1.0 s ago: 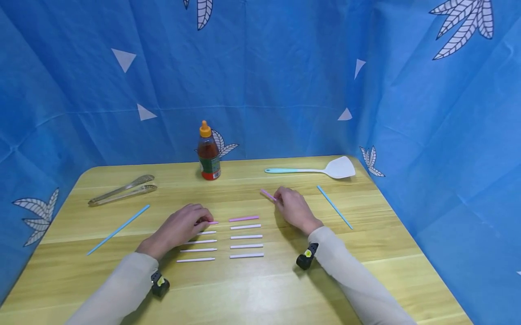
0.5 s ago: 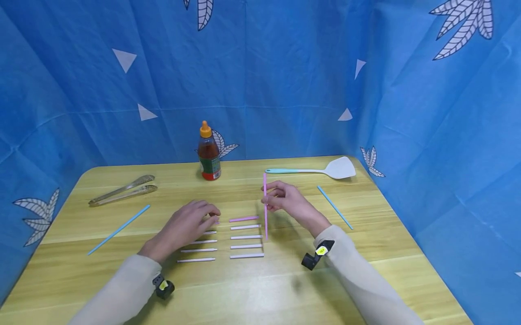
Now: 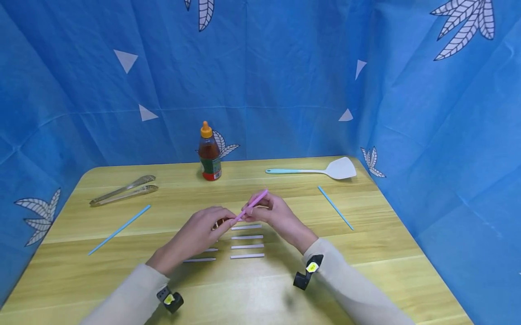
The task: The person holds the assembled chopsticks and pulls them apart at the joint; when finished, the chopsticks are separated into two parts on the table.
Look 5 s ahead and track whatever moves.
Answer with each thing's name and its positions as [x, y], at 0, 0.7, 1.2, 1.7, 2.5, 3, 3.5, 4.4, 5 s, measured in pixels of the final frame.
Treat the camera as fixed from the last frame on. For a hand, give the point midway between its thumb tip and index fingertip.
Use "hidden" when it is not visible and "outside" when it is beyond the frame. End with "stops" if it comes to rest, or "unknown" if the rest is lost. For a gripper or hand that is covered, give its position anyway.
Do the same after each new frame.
pink chopstick handle half: [257, 200] [252, 223] [250, 226] [265, 219] [292, 196] [267, 198] [248, 208] [242, 212] [243, 212]
pink chopstick tip half: [238, 218] [231, 223] [228, 229] [206, 225] [178, 210] [198, 209] [208, 214] [206, 217] [203, 216]
left hand: [239, 222] [235, 226] [231, 229] [202, 224] [183, 210] [204, 209] [213, 215] [210, 216] [152, 207]
right hand: [248, 208] [248, 223] [249, 226] [277, 216] [289, 195] [265, 198] [247, 207] [243, 212] [243, 212]

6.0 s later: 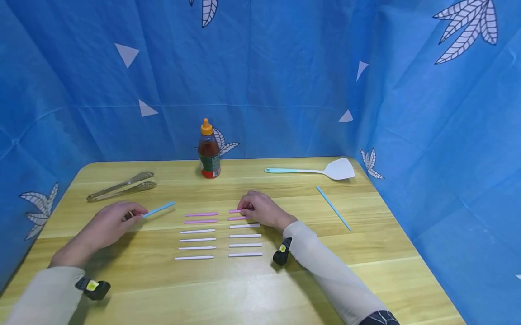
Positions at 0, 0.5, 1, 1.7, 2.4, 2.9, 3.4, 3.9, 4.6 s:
blue chopstick handle half: [160, 209] [201, 214] [221, 220] [263, 204] [269, 195] [247, 200] [242, 204] stops
blue chopstick tip half: [135, 218] [174, 221] [202, 222] [179, 216] [187, 202] [197, 207] [206, 207] stops
left hand: [150, 216] [188, 217] [213, 220] [192, 217] [196, 202] [206, 206] [212, 207] stops
right hand: [241, 210] [238, 203] [223, 219] [261, 205] [264, 195] [245, 201] [239, 203] [242, 203] [311, 192]

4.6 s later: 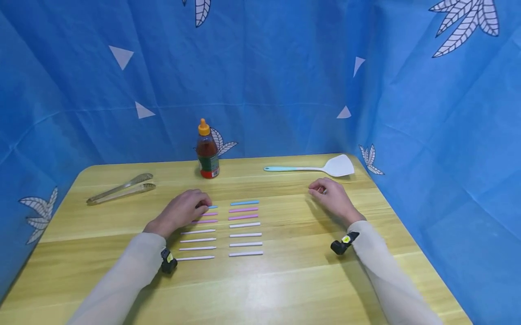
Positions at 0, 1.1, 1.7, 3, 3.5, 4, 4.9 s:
blue chopstick handle half: hidden [297, 184] [260, 197] [253, 215] [275, 199] [293, 186] [246, 195]
blue chopstick tip half: hidden [305, 218] [235, 224] [226, 220] [163, 208] [170, 200] [203, 200]
left hand: [213, 206] [212, 206] [239, 213] [227, 222] [173, 211] [176, 201] [207, 200]
right hand: [310, 190] [298, 192] [254, 205] [249, 216] unknown

